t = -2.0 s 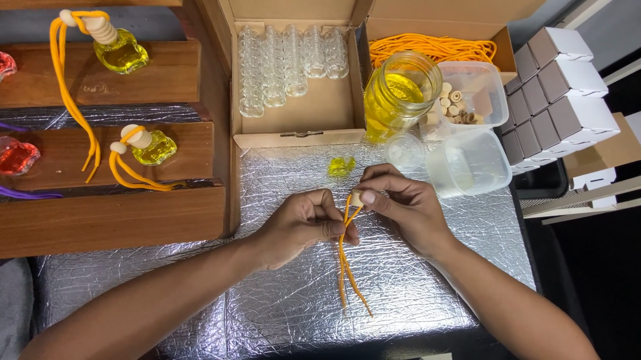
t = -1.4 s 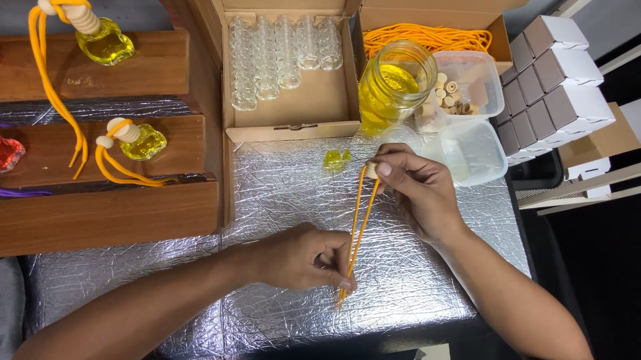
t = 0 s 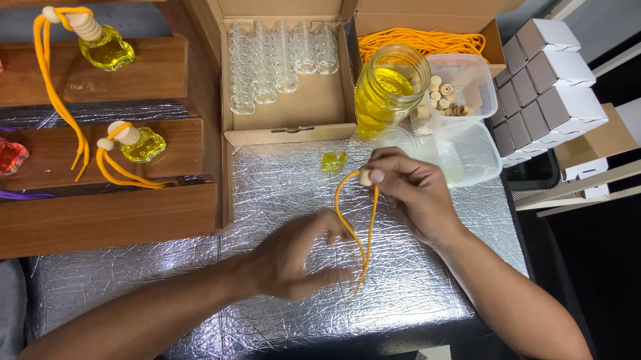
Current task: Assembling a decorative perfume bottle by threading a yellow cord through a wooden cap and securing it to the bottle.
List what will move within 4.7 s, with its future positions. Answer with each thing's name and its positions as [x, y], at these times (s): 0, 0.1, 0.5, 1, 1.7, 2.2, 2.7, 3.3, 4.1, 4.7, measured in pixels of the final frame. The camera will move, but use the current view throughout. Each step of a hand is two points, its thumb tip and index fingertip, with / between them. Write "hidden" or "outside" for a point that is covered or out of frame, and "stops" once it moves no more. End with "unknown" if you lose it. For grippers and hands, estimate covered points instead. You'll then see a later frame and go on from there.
wooden bottle cap: [366, 177] [354, 191] [331, 200] [328, 201] [327, 203] [331, 205] [357, 174] [349, 183] [341, 194] [342, 191]
yellow-orange cord: [370, 228] [366, 237] [357, 238] [355, 236] [355, 237] [362, 244] [341, 170] [363, 214] [358, 220] [354, 221]
small glass bottle of yellow perfume: [334, 161] [334, 161] [334, 161] [334, 161] [334, 161] [334, 161] [334, 161] [334, 161] [329, 205] [327, 195]
left hand: [346, 277]/[343, 243] [326, 220]/[311, 213] [333, 210]/[334, 191] [331, 210]/[330, 198] [331, 211]/[330, 200] [332, 216]/[323, 189] [286, 163]/[290, 152] [329, 199]/[338, 186] [332, 220]/[330, 195] [318, 199]/[328, 194]
right hand: [373, 180]/[367, 170] [359, 188]/[351, 185] [340, 206]/[331, 194] [341, 205]/[336, 196] [340, 206]/[335, 196] [333, 213]/[328, 199] [360, 177]/[359, 163] [346, 189]/[346, 173] [343, 203]/[340, 184] [340, 201]/[341, 185]

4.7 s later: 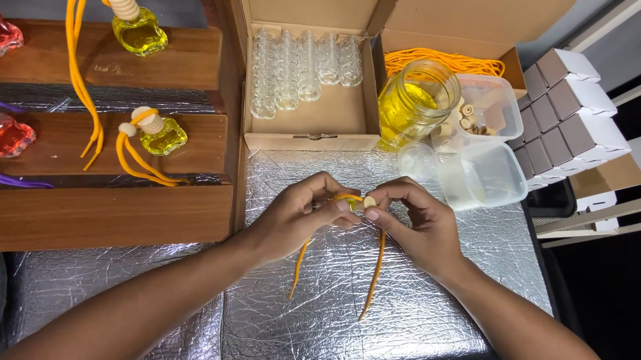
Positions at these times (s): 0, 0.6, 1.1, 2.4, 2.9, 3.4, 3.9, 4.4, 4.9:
left hand: [344, 209]/[352, 206] [353, 231]/[362, 200] [352, 227]/[353, 195] [354, 234]/[355, 201] [358, 240]/[348, 205] [358, 243]/[351, 200] [359, 239]/[363, 205] [343, 225]/[344, 218] [361, 234]/[357, 201]

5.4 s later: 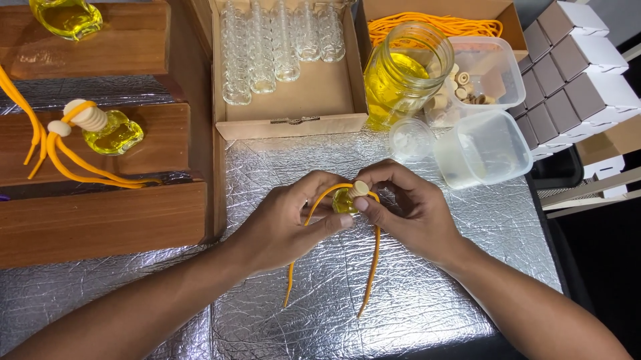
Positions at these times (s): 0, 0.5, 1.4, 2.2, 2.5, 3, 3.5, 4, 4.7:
wooden bottle cap: [360, 190] [360, 193] [363, 192] [362, 212] [364, 225] [364, 222] [364, 224] [364, 196] [388, 187]
yellow-orange cord: [378, 229] [382, 237] [376, 229] [381, 248] [377, 259] [375, 257] [375, 259] [349, 214] [349, 234]
small glass bottle of yellow perfume: [345, 203] [344, 207] [344, 205] [343, 227] [345, 241] [346, 240] [350, 242] [344, 200] [366, 193]
left hand: [349, 225]/[349, 194] [343, 223]/[334, 204] [343, 220]/[342, 198] [352, 246]/[353, 222] [353, 269]/[350, 234] [353, 266]/[348, 231] [358, 268]/[351, 234] [352, 233]/[332, 194] [279, 187]/[321, 175]
right hand: [355, 205]/[352, 185] [354, 209]/[353, 193] [355, 206]/[350, 188] [354, 223]/[357, 209] [353, 238]/[362, 224] [355, 234]/[361, 223] [349, 237]/[354, 219] [350, 218]/[358, 188] [371, 201]/[395, 146]

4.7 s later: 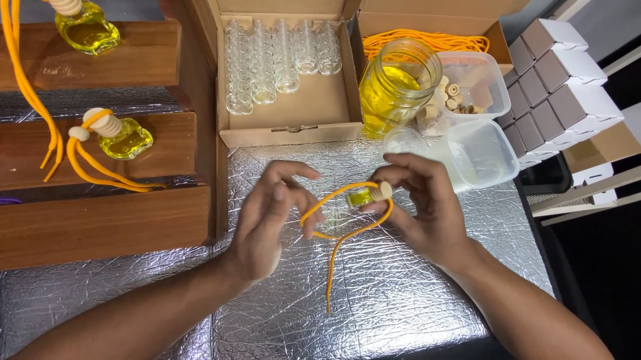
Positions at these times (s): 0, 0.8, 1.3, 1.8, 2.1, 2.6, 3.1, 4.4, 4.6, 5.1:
wooden bottle cap: [383, 191] [350, 175] stops
yellow-orange cord: [346, 235] [344, 224] [342, 220] [339, 197] [333, 203] [333, 206] [336, 207] stops
small glass bottle of yellow perfume: [362, 197] [342, 183] stops
left hand: [279, 189]/[319, 179] [313, 227]/[324, 213] [279, 262]/[309, 280] [322, 202]/[321, 194] [331, 214]/[324, 204] [327, 213]/[334, 199] [333, 219]/[337, 214] [338, 224]/[341, 224] stops
right hand: [367, 204]/[388, 152] [361, 234]/[355, 223] [341, 284]/[343, 278] [358, 212]/[360, 212] [346, 217]/[345, 221] [345, 219]/[344, 223] [340, 228]/[341, 226] [368, 212]/[344, 211] [365, 212]/[345, 209] [361, 217]/[342, 210]

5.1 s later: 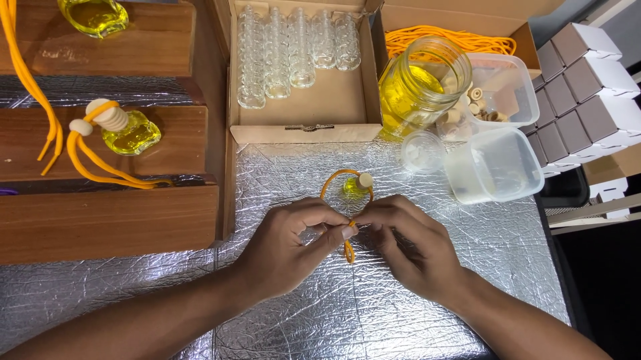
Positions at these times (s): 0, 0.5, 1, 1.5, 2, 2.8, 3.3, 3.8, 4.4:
yellow-orange cord: [352, 222] [351, 220] [352, 224] [351, 225] [355, 226] [357, 209] [357, 213] [353, 217] [350, 215]
left hand: [351, 234]/[354, 234] [349, 233]/[352, 232] [353, 237]/[352, 241] [358, 244]/[352, 246] [357, 248]/[358, 238] [358, 229]/[354, 228] [361, 238]/[355, 232] [351, 243]/[350, 237] [347, 231]/[343, 229]
right hand: [378, 229]/[357, 220] [373, 227]/[356, 215] [362, 232]/[356, 224] [365, 232]/[364, 228] [366, 236]/[367, 230] [386, 219]/[389, 215] [460, 198]/[453, 196] [512, 114]/[490, 96] [507, 89]/[460, 91]

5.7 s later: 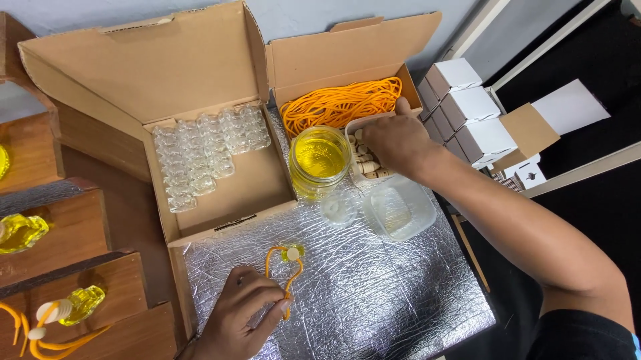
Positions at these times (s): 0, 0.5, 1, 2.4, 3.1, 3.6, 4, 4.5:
yellow-orange cord: [286, 286] [287, 289] [286, 291] [277, 291] [272, 294] [273, 293] [275, 293] [280, 298]
left hand: [287, 304]/[285, 302] [290, 308]/[288, 301] [287, 308]/[285, 307] [277, 307]/[277, 305] [274, 307]/[276, 300] [272, 305]/[275, 298] [276, 308]/[278, 300] [282, 314]/[282, 312]
right hand: [374, 147]/[378, 152] [374, 155]/[378, 162] [367, 208]/[358, 196] [287, 310]/[285, 298] [286, 306]/[285, 293] [287, 315]/[280, 301] [287, 313]/[283, 297] [291, 302]/[281, 292]

